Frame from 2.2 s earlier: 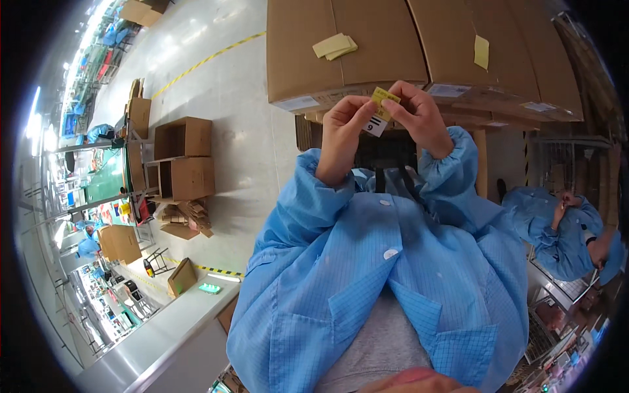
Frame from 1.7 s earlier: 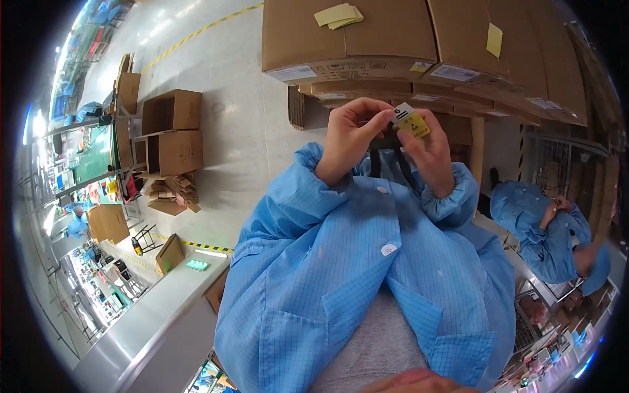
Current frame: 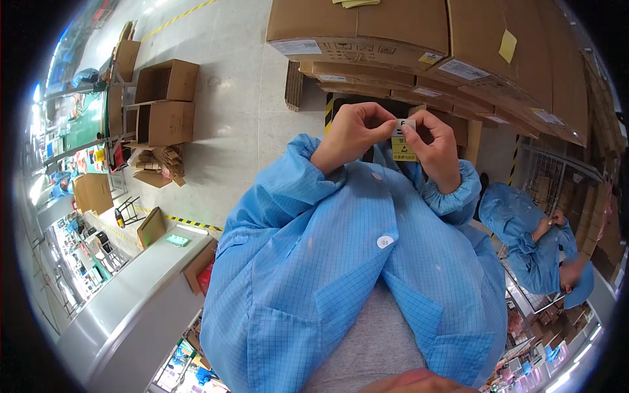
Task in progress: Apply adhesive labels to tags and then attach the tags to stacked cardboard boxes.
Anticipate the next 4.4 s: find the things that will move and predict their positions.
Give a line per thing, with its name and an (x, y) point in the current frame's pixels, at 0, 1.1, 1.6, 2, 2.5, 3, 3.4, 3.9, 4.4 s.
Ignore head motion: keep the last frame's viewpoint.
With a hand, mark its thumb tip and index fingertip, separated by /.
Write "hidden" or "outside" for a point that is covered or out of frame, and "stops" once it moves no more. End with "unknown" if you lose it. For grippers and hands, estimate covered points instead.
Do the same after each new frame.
yellow and white warning label: (404, 140) (406, 144) (407, 147) (409, 147) (408, 147) (397, 144) (441, 111) (460, 155) (429, 211)
pale yellow backing paper: hidden hidden hidden hidden hidden hidden (427, 81) (409, 22) hidden
left hand: (394, 126)/(392, 125) (397, 129)/(394, 126) (395, 129)/(394, 130) (397, 127)/(395, 126) (394, 127)/(397, 128) (397, 116)/(397, 127) (417, 63)/(416, 63) outside (438, 199)/(444, 190)
right hand: (406, 129)/(408, 131) (406, 133)/(410, 135) (408, 135)/(412, 136) (410, 135)/(413, 138) (411, 134)/(414, 137) (414, 129)/(408, 124) (456, 131)/(459, 130) (476, 158)/(483, 150) (443, 204)/(456, 185)

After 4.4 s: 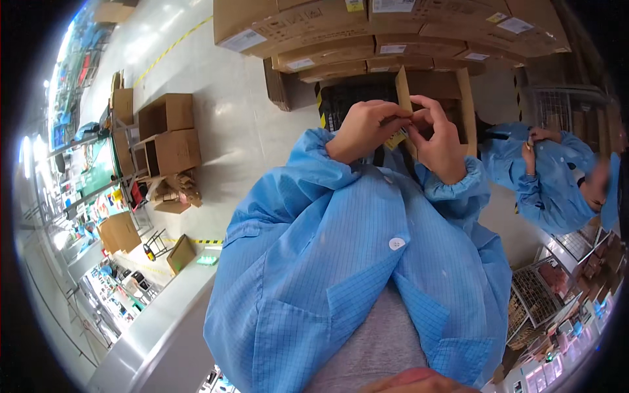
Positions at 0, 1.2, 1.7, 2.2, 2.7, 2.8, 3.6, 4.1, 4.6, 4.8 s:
yellow and white warning label: (396, 138) (375, 136) (370, 67) (371, 54) (369, 52) stops
left hand: (403, 123)/(406, 112) (370, 130)/(364, 127) (364, 61)/(361, 60) (366, 50)/(363, 48) (367, 51)/(365, 51) (368, 49)/(366, 49) (367, 47)/(361, 38) stops
right hand: (409, 126)/(413, 99) (383, 129)/(387, 125) (374, 58)/(378, 57) (374, 48)/(378, 47) (372, 46)/(379, 47) (372, 45)/(379, 47) (374, 47)/(378, 41) (372, 50)/(377, 38) (372, 51)/(377, 38) (372, 45)/(378, 38)

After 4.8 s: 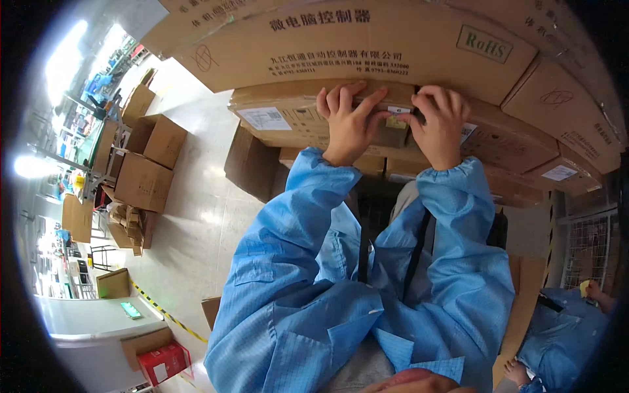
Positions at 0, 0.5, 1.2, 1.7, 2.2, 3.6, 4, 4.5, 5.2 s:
stack of yellow warning labels: hidden hidden hidden hidden hidden (383, 220) (382, 216) (374, 212) (373, 229)
yellow and white warning label: hidden hidden hidden hidden hidden (415, 212) (405, 229) (406, 219) (395, 250)
right hand: (405, 112)/(420, 100) (398, 126)/(416, 99) (417, 125)/(426, 102) (410, 123)/(417, 99) (411, 125)/(418, 102) (415, 207)/(419, 207) (399, 228)/(405, 213) (418, 206)/(416, 201) (392, 243)/(397, 231)

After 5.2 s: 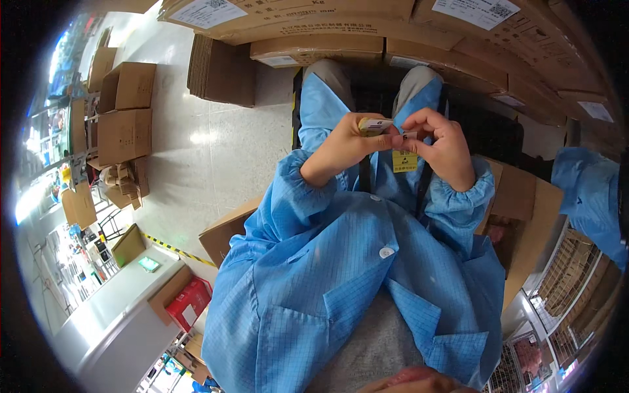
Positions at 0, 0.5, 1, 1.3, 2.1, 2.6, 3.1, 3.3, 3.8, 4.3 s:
stack of yellow warning labels: (374, 125) (366, 121) (374, 121) (372, 118) (381, 123) (377, 118) (372, 117) (371, 118) (336, 100) (309, 102)
yellow and white warning label: (405, 153) (407, 145) (407, 149) (416, 147) (415, 151) (420, 148) (403, 146) (395, 149) (388, 134) (392, 136)
pale yellow backing paper: hidden hidden hidden hidden hidden hidden hidden hidden (369, 114) (333, 108)
left hand: (398, 140)/(398, 139) (387, 128)/(389, 129) (389, 131)/(389, 126) (393, 132)/(391, 126) (396, 138)/(394, 127) (403, 137)/(400, 129) (391, 128)/(393, 134) (389, 127)/(390, 137) (351, 102)/(357, 109) (317, 105)/(312, 105)
right hand: (401, 144)/(407, 128) (401, 131)/(403, 126) (401, 134)/(404, 128) (410, 131)/(413, 125) (407, 134)/(408, 127) (414, 131)/(414, 125) (405, 133)/(407, 116) (407, 137)/(400, 125) (415, 144)/(414, 142) (404, 126)/(404, 101)

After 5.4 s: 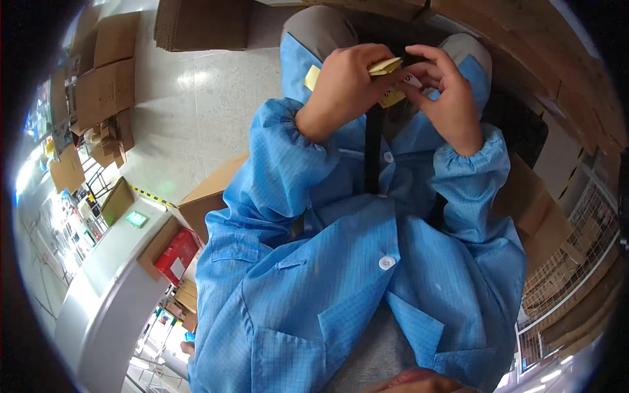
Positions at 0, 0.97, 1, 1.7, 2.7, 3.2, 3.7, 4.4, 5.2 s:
stack of yellow warning labels: (385, 67) hidden hidden hidden hidden (310, 32) (304, 66) (300, 66) (410, 84)
yellow and white warning label: (397, 92) (399, 26) (400, 25) (403, 17) (403, 10) hidden hidden hidden hidden
pale yellow backing paper: (313, 78) (313, 78) (313, 78) (313, 78) (313, 78) (313, 78) (313, 78) (326, 74) (484, 136)
left hand: (402, 76)/(393, 67) (392, 8)/outside (392, 8)/outside (402, 5)/outside outside (333, 44)/(315, 32) (330, 75)/(308, 54) (322, 66)/(313, 66) (436, 92)/(442, 95)
right hand: (406, 86)/(408, 52) (410, 20)/(415, 22) (407, 18)/(414, 20) (408, 9)/(420, 12) (414, 17)/(407, 13) (431, 13)/(412, 11) (411, 10)/(390, 5) (335, 73)/(347, 57) (434, 115)/(453, 114)

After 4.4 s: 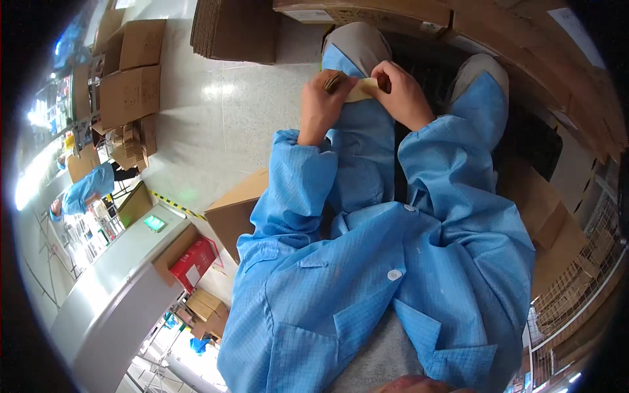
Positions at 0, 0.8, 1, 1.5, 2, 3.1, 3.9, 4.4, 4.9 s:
stack of yellow warning labels: (334, 82) (438, 100) (452, 112) (499, 126) (538, 138) (521, 123) (504, 121) (527, 152) (529, 158)
yellow and white warning label: hidden (452, 116) (466, 131) (512, 160) (546, 171) (533, 161) (528, 173) (533, 187) (532, 182)
pale yellow backing paper: (362, 89) (497, 145) (514, 145) (551, 157) (576, 159) (560, 161) (561, 179) (560, 189) (559, 188)
left hand: (355, 82)/(346, 82) (460, 107)/(465, 110) (473, 129)/(471, 125) (514, 129)/(508, 140) (553, 147)/(544, 153) (532, 144)/(525, 142) (513, 141)/(510, 136) (534, 173)/(529, 164) (531, 170)/(531, 160)
right hand: (366, 89)/(377, 75) (459, 129)/(475, 128) (480, 125)/(484, 130) (520, 148)/(520, 148) (551, 159)/(549, 158) (537, 150)/(534, 151) (533, 163)/(530, 164) (538, 179)/(536, 176) (536, 174)/(537, 172)

